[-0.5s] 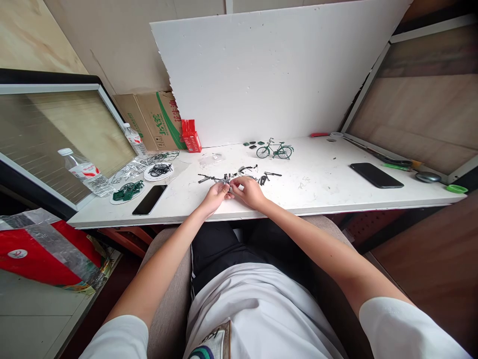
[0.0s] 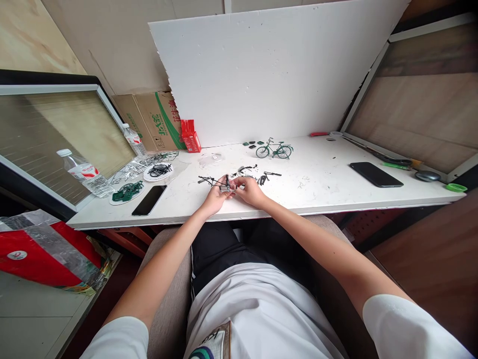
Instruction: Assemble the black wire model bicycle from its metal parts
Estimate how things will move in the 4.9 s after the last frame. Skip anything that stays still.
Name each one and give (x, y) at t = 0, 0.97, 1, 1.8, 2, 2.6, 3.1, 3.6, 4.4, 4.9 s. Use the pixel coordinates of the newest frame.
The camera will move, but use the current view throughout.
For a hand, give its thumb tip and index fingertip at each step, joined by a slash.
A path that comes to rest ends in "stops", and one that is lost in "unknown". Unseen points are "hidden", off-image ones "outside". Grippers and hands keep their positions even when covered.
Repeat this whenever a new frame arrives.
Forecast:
left hand: (235, 190)/(230, 174) (228, 182)/(231, 186) (229, 182)/(231, 186) (233, 186)/(233, 179) (226, 180)/(232, 184) (223, 177)/(232, 187) (225, 178)/(232, 183) (228, 180)/(233, 183) stops

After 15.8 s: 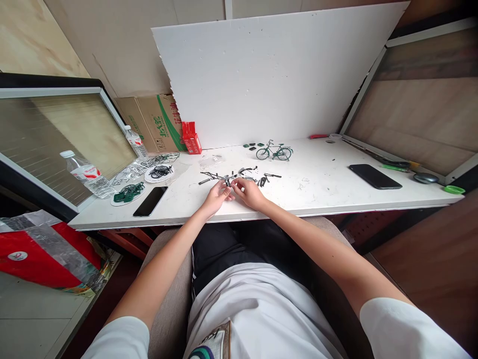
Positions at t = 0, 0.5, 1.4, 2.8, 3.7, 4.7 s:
right hand: (233, 186)/(232, 188) (233, 185)/(234, 190) (233, 185)/(231, 186) (233, 185)/(234, 190) (236, 177)/(234, 178) (237, 177)/(237, 180)

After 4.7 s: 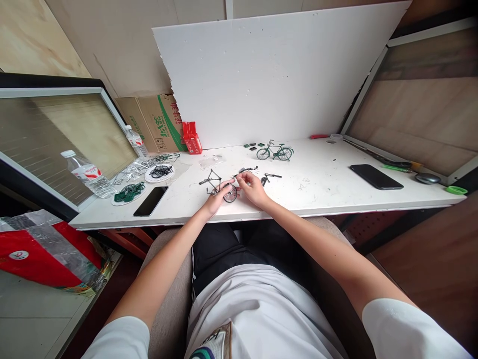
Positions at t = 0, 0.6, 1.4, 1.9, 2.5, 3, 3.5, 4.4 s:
small black wire bicycle part: hidden hidden hidden hidden (259, 183) (259, 183) (259, 183) (246, 178)
left hand: (232, 186)/(236, 180) (238, 191)/(242, 190) (222, 174)/(231, 179) (224, 181)/(225, 180) (215, 180)/(216, 181) (214, 180)/(217, 182) (210, 185)/(209, 180) (223, 185)/(225, 181)
right hand: (238, 177)/(237, 180) (235, 181)/(234, 168) (236, 183)/(231, 184) (237, 185)/(232, 186) (275, 169)/(272, 167) (270, 174)/(269, 173) (273, 172)/(272, 174) (245, 178)/(246, 173)

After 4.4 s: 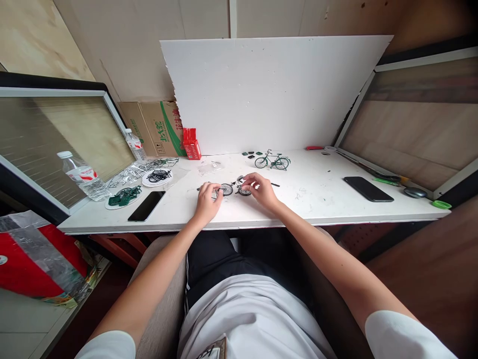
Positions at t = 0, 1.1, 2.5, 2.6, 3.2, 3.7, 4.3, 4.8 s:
small black wire bicycle part: (243, 185) (232, 194) (231, 203) (231, 203) (231, 204) (231, 204) (234, 196) (234, 197)
left hand: (221, 191)/(223, 188) (231, 193)/(229, 193) (235, 196)/(233, 196) stops
right hand: (243, 185)/(244, 180) (235, 194)/(234, 193) (262, 179)/(259, 180) (261, 180)/(257, 181) (258, 181)/(257, 183) (259, 174)/(256, 178) (236, 187)/(236, 190) (236, 188)/(235, 191)

